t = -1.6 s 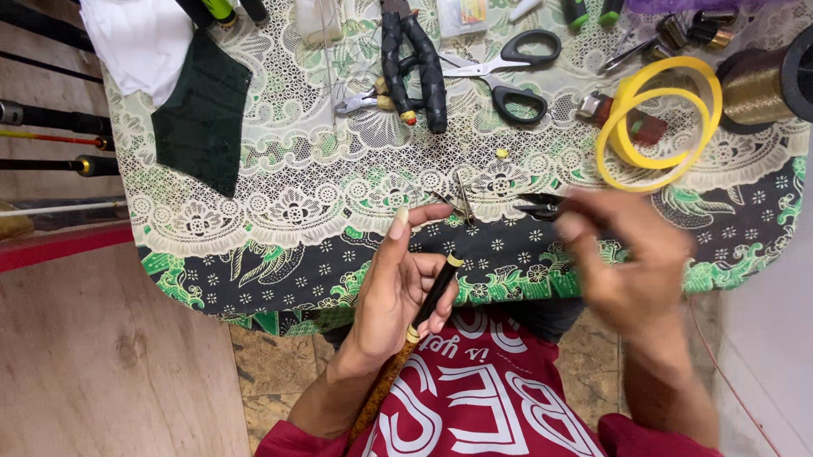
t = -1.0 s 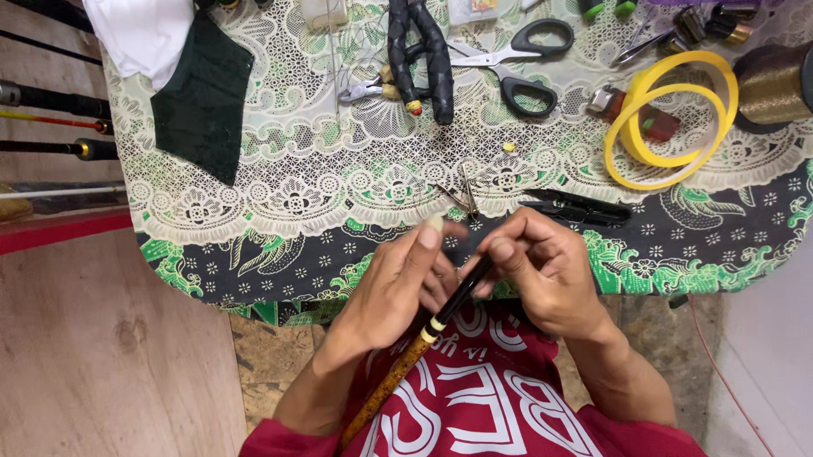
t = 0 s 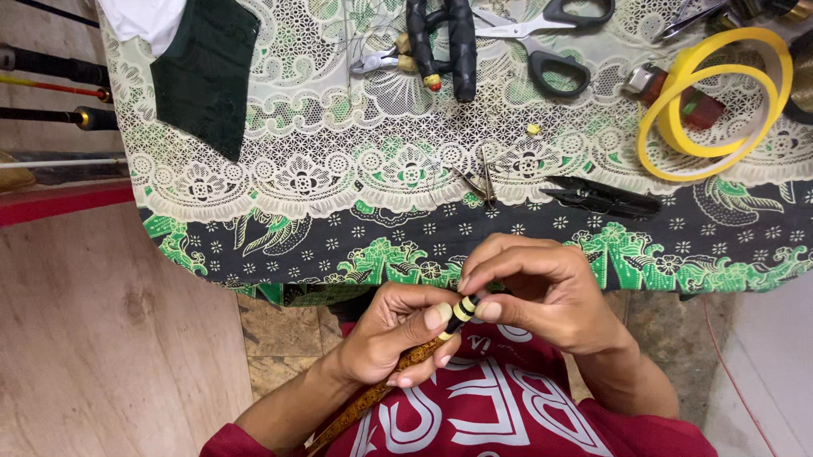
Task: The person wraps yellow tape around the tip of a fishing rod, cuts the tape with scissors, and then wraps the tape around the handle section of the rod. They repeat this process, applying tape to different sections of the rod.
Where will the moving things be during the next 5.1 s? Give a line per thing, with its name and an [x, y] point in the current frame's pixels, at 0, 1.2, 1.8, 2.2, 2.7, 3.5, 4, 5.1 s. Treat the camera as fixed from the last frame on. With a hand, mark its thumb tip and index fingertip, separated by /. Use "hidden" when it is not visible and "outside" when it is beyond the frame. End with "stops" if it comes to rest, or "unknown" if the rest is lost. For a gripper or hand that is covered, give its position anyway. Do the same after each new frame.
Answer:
amber patterned telescopic fishing rod: [362, 405] [404, 391] [438, 377] [530, 308] [498, 220] [489, 210] [499, 200] [495, 203]
left hand: [441, 314]/[471, 313] [571, 244]/[588, 223] [686, 275]/[670, 229] [490, 369]/[460, 305] [382, 232]/[402, 211] [390, 221]/[403, 190] [406, 214]/[401, 188] [445, 324]/[446, 304]
right hand: [477, 308]/[465, 294] [423, 359]/[426, 380] [519, 327]/[494, 354] [745, 266]/[657, 279] [763, 199]/[691, 195] [686, 228]/[662, 216] [682, 231]/[669, 204] [495, 356]/[493, 346]

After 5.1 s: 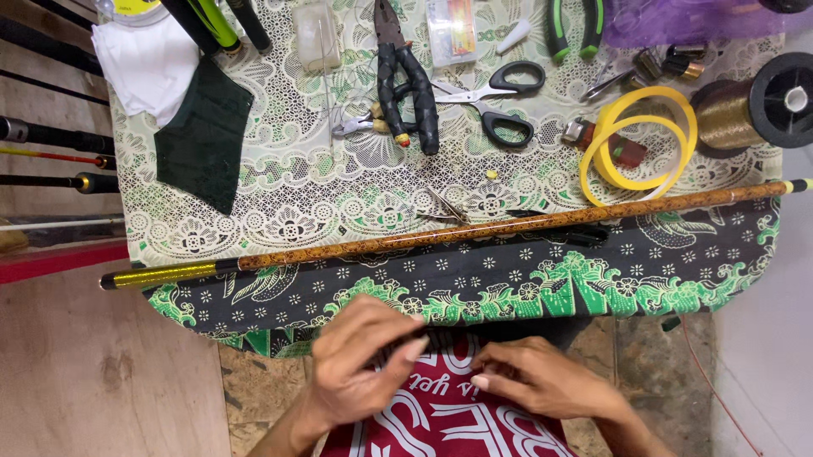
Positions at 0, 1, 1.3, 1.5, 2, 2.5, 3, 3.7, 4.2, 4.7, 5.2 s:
amber patterned telescopic fishing rod: [457, 234] [493, 279] [433, 353] [440, 396] [434, 395] [439, 376] [423, 374] [414, 358] [413, 360] [411, 388] [407, 411]
left hand: [421, 345]/[421, 327] [346, 303]/[343, 279] [316, 429]/[312, 373] [349, 397]/[360, 361] [505, 293]/[514, 275] [485, 289]/[500, 278] [471, 286]/[486, 295] [464, 281]/[481, 289] [470, 282]/[488, 282] [472, 304]/[482, 308] [495, 298]/[479, 275]
right hand: [475, 381]/[474, 373] outside/[742, 213] [655, 244]/[607, 263] [553, 278]/[517, 303] [466, 327]/[447, 355] [537, 281]/[518, 264] [506, 275]/[485, 275] [496, 273]/[477, 269] [526, 241]/[505, 245] [520, 243]/[511, 255] [517, 235]/[515, 248]

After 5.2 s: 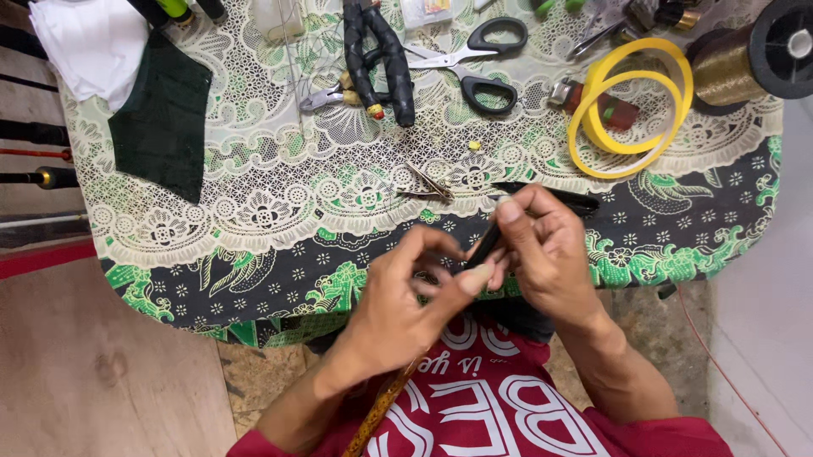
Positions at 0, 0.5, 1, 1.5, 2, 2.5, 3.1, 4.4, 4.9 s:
amber patterned telescopic fishing rod: [382, 404] [376, 411] [368, 423] [368, 422] [410, 336] [411, 337] [419, 325] [423, 324] [424, 330]
thin yellow tape roll: [622, 124] [626, 123] [624, 122] [662, 203] [529, 266] stops
left hand: [477, 278]/[462, 254] [474, 263]/[471, 243] [476, 275]/[457, 227] [470, 270]/[461, 229] [467, 274]/[456, 230] [470, 276]/[459, 229] [473, 279]/[464, 239] [472, 282]/[470, 246] [470, 285]/[468, 247]
right hand: [500, 209]/[500, 223] [561, 164]/[584, 163] [577, 150]/[599, 157] [679, 233]/[686, 234] [542, 278]/[535, 275] [534, 278]/[527, 275] [535, 279]/[529, 276] [533, 279]/[524, 278] [530, 279]/[522, 279]

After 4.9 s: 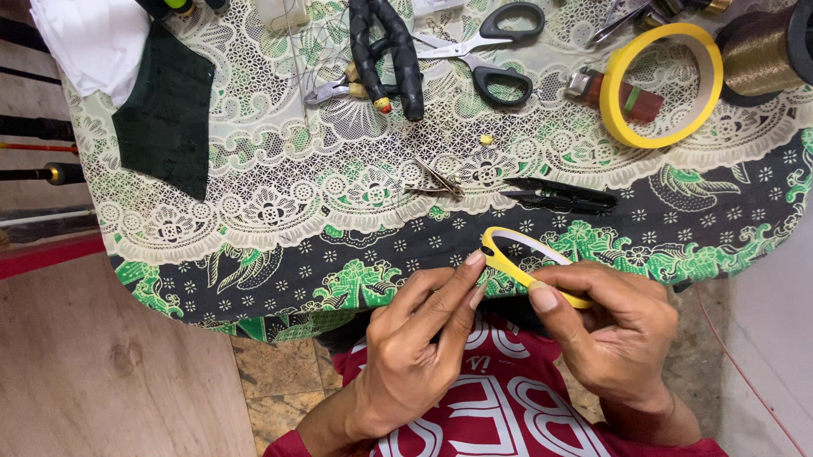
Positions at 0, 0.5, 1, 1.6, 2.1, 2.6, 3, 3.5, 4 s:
amber patterned telescopic fishing rod: [428, 340] [374, 428] [389, 407] [380, 406] [384, 405] [384, 411] [384, 412] [383, 419] [368, 435]
black thread snips: [561, 197] [561, 197] [561, 197] [561, 197] [561, 197] [561, 197] [561, 197] [558, 200] [538, 264]
thin yellow tape roll: [536, 268] [551, 257] [549, 258] [537, 257] [528, 257] [527, 262] [522, 267] [501, 273] [503, 275]
left hand: [477, 292]/[474, 254] [476, 300]/[481, 257] [463, 300]/[482, 255] [470, 292]/[474, 271] [461, 292]/[473, 281] [486, 283]/[485, 273] [491, 282]/[492, 279] [486, 288]/[483, 293] [493, 300]/[490, 295]
right hand: [539, 286]/[531, 284] [538, 273]/[540, 282] [540, 269]/[540, 286] [530, 270]/[533, 290] [519, 270]/[523, 287] [517, 276]/[523, 296] [511, 283]/[517, 302] [550, 215]/[564, 173] [543, 284]/[548, 244]

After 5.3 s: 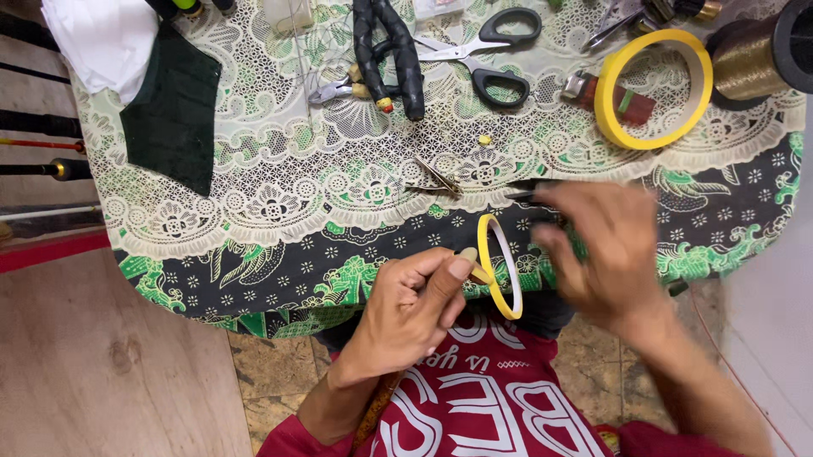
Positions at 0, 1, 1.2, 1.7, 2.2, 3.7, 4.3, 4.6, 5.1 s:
amber patterned telescopic fishing rod: [377, 404] [388, 419] [391, 413] [372, 422] [363, 422] [341, 365] [316, 306] [358, 265] [372, 253]
thin yellow tape roll: [499, 267] [654, 142] stops
left hand: [461, 266]/[480, 291] [452, 245]/[478, 200] [457, 255]/[492, 252] [459, 330]/[482, 319] [452, 331]/[480, 315] [568, 265]/[535, 237] [726, 273]/[653, 203] [779, 267]/[692, 272] [748, 244]/[701, 196]
right hand: [536, 234]/[537, 199] [507, 260]/[495, 266] [534, 243]/[527, 254] [525, 265]/[513, 256] [485, 315]/[467, 299] [569, 256]/[559, 245] [699, 253]/[688, 237] [740, 243]/[722, 234] [738, 230]/[735, 215]

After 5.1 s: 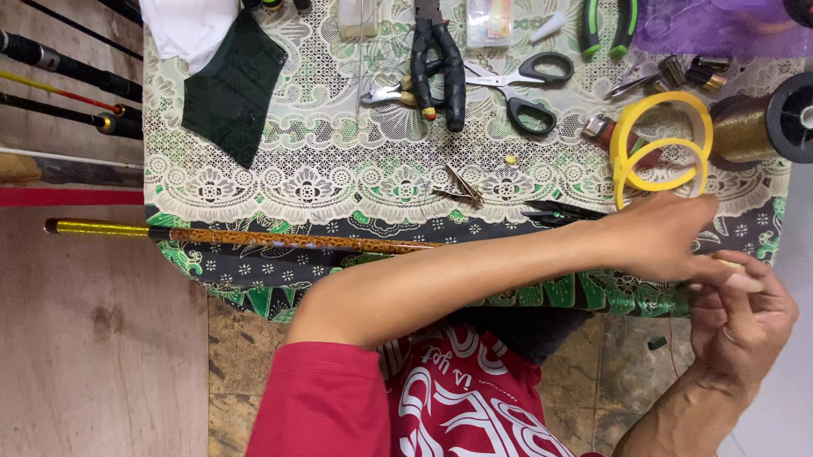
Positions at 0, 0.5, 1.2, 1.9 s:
amber patterned telescopic fishing rod: [387, 248] [378, 244] [372, 241] [380, 241]
left hand: [736, 276]/[697, 234] [569, 243]/[540, 223] [319, 253]/[322, 223] [321, 251]/[328, 225]
right hand: [726, 269]/[724, 257] [735, 265]/[720, 256] [718, 254]/[700, 247] [722, 252]/[716, 240]

